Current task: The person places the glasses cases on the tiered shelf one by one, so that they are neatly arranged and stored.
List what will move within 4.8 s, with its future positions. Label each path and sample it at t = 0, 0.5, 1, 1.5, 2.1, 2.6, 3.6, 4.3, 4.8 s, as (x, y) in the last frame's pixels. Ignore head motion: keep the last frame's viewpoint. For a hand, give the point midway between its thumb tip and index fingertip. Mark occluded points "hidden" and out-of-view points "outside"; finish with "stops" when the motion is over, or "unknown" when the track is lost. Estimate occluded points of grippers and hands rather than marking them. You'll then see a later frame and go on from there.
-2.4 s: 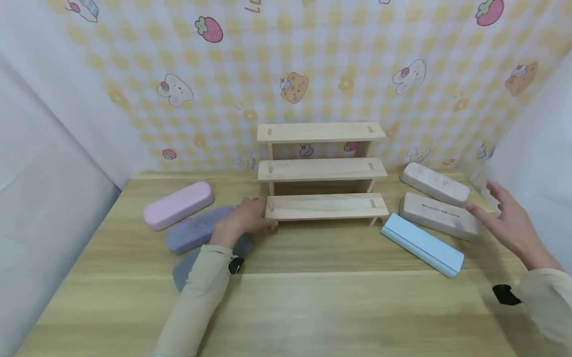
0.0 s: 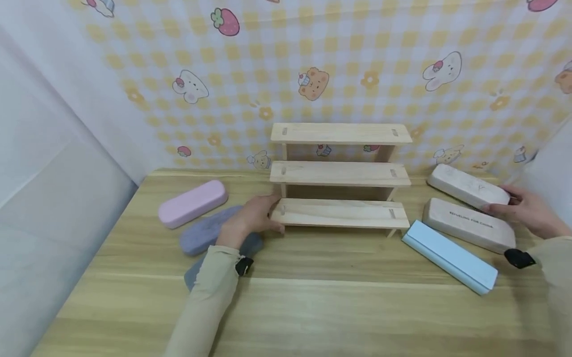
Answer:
white glasses case: (467, 188) (475, 183) (488, 173) (482, 149) (409, 133) (358, 125) (311, 123) (311, 126) (308, 127)
left hand: (280, 213) (279, 212) (278, 214) (278, 221) (277, 228) (281, 230) (276, 227) stops
right hand: (489, 196) (500, 190) (511, 179) (508, 154) (440, 133) (384, 122) (334, 116) (333, 119) (329, 121)

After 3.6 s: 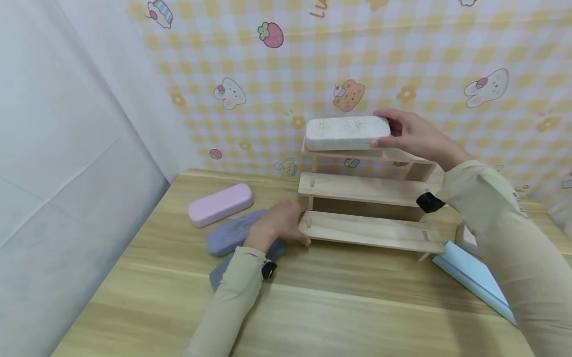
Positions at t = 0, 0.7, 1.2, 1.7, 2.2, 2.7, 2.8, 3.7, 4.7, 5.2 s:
right hand: (370, 127) (367, 130) (364, 131) (362, 134) (366, 132) (371, 131) (373, 132) (542, 173) (549, 249) (542, 251)

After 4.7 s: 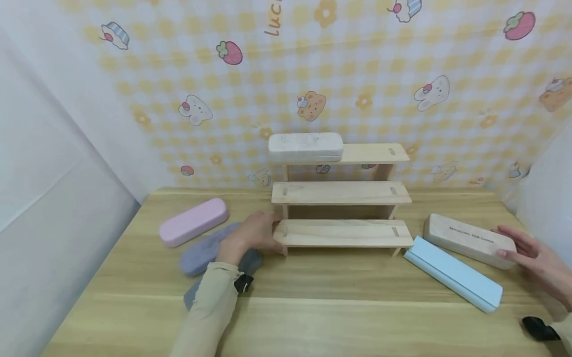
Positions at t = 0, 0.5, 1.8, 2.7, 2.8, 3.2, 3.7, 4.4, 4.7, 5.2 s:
beige glasses case with printed text: (470, 241) (470, 241) (477, 241) (478, 237) (479, 236) (484, 225) (489, 205) (464, 169) (446, 162) (423, 149)
right hand: (500, 237) (494, 239) (494, 241) (498, 237) (499, 236) (506, 229) (511, 209) (484, 170) (467, 161) (444, 146)

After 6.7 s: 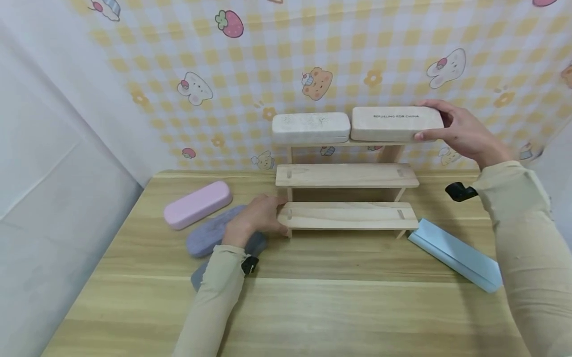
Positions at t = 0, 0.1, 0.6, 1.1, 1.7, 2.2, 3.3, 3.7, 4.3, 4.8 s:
right hand: (414, 121) (414, 122) (410, 124) (409, 122) (408, 121) (408, 119) (495, 188) (496, 231) (484, 253) (476, 256)

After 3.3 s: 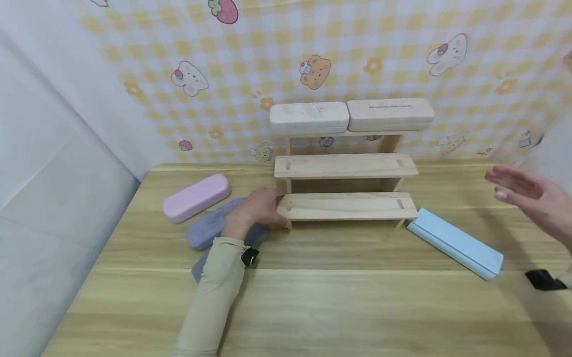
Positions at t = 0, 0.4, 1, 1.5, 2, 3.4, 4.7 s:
light blue glasses case: (455, 243) (455, 243) (455, 243) (455, 243) (458, 242) (465, 241) (490, 228)
right hand: (497, 179) (497, 224) (485, 245) (476, 249) (476, 249) (480, 251) (506, 241)

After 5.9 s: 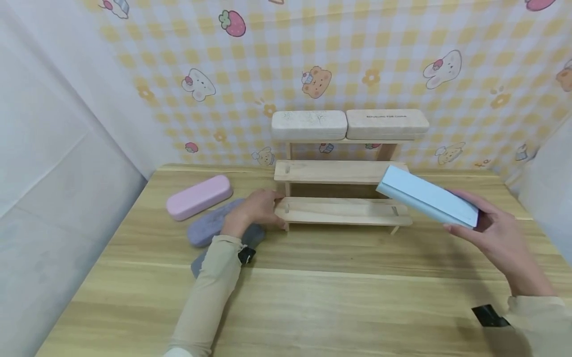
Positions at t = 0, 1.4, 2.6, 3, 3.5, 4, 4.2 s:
light blue glasses case: (427, 197) (347, 170) (309, 168) stops
right hand: (446, 208) (364, 172) (323, 165) stops

